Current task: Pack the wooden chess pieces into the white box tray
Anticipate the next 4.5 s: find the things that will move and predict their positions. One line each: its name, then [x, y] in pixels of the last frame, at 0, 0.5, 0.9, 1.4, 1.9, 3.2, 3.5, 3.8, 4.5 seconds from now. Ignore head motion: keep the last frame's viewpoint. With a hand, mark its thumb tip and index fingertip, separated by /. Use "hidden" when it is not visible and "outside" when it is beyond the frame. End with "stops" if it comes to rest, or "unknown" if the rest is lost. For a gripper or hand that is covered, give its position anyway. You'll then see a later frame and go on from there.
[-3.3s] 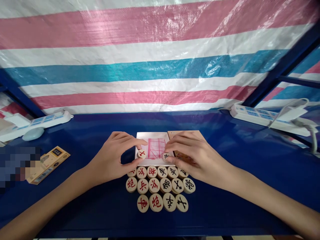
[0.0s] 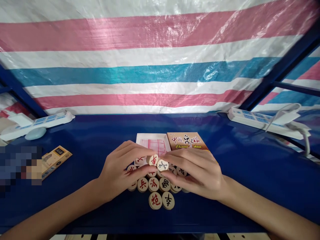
left hand: [154, 167]/[156, 154] [155, 171]/[153, 157] [153, 169]/[149, 157] [152, 163]/[153, 152] [152, 164]/[154, 152] [152, 169]/[152, 156] [151, 165]/[153, 155] [152, 167]/[151, 155] [151, 166]/[153, 155]

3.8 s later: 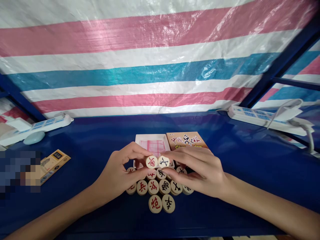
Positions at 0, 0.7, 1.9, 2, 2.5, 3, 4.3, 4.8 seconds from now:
wooden chess piece with red chariot character: [152, 162] [154, 163] [154, 164] [154, 163] [149, 151] [151, 159] [149, 163] [149, 163]
wooden chess piece with black advisor character: [163, 161] [164, 162] [165, 164] [165, 164] [165, 150] [159, 161] stops
wooden chess piece with black soldier character: [169, 203] [169, 203] [169, 203] [169, 203] [169, 203] [169, 203] [169, 203] [171, 197]
left hand: [152, 170]/[150, 157] [150, 168]/[153, 157] [152, 170]/[153, 159] [152, 169]/[153, 158] [146, 157]/[149, 150] [145, 156]/[152, 154] unknown
right hand: [169, 171]/[165, 156] [168, 170]/[165, 156] [168, 174]/[166, 159] [168, 174]/[166, 159] [168, 157]/[166, 146] [165, 161]/[160, 160] unknown

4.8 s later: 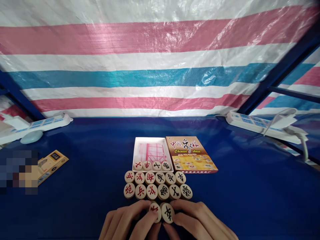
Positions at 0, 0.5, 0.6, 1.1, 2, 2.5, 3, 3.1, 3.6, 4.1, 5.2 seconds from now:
wooden chess piece with red cannon character: hidden [156, 198] [155, 182] [137, 145] [152, 164] [151, 169] stops
wooden chess piece with black soldier character: [169, 202] [173, 194] [171, 177] [170, 142] [163, 166] [162, 168] [163, 168] [163, 170] stops

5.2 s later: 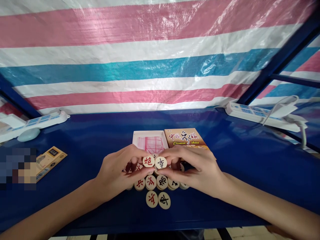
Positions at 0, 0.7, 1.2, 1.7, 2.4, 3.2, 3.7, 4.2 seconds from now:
wooden chess piece with red cannon character: [149, 161] [136, 141] [137, 149] stops
wooden chess piece with black soldier character: [161, 163] [165, 140] [162, 150] [162, 150] [162, 150] [162, 150] [162, 150] hidden
wooden chess piece with red soldier character: [152, 199] [152, 199] [152, 199] [152, 199] [152, 198] [149, 152] [147, 129] [149, 146]
wooden chess piece with black chariot character: [164, 201] [164, 201] [164, 201] [164, 201] hidden hidden [158, 133] [160, 145]
left hand: [150, 170]/[149, 158] [137, 145]/[138, 140] [139, 147]/[141, 150] [136, 145]/[142, 146] [147, 214]/[155, 203] unknown
right hand: [165, 174]/[162, 158] [169, 146]/[166, 138] [167, 152]/[159, 151] [169, 152]/[157, 147] unknown

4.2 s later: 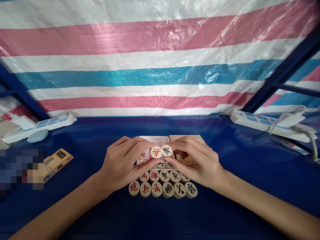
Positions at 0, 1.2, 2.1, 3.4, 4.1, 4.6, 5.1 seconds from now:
wooden chess piece with red soldier character: [156, 152] [156, 163] [156, 164] [151, 155] stops
wooden chess piece with black chariot character: [167, 151] [168, 164] [167, 165] [160, 155] stops
left hand: [157, 159]/[155, 148] [156, 170]/[155, 159] [156, 171]/[156, 161] [147, 150]/[150, 152] [145, 149]/[151, 150] [120, 192]/[124, 184] [129, 199]/[131, 190]
right hand: [170, 160]/[169, 146] [172, 173]/[170, 160] [171, 176]/[171, 162] [168, 158]/[160, 156] [171, 154]/[164, 152] [210, 203]/[203, 188] [197, 206]/[196, 190]

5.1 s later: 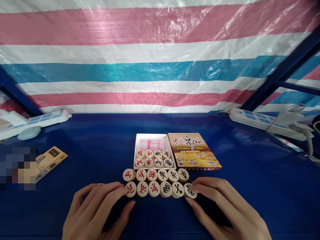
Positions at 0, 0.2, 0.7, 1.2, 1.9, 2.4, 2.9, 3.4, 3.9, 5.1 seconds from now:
wooden chess piece with red cannon character: [130, 189] [131, 190] [126, 193] [138, 175] [153, 152] [154, 157] [153, 155] [153, 156] stops
wooden chess piece with black general character: [190, 190] [191, 191] [196, 192] [206, 171] [165, 153] [166, 157] [166, 155] [166, 156] [165, 155] [165, 159]
right hand: [195, 205]/[194, 189] [195, 205]/[193, 189] [199, 207]/[200, 190] [204, 179]/[199, 161] [169, 161]/[164, 146] [168, 168]/[165, 152] [169, 164]/[166, 149] [170, 164]/[165, 150] [171, 164]/[165, 150] [171, 168]/[166, 154]

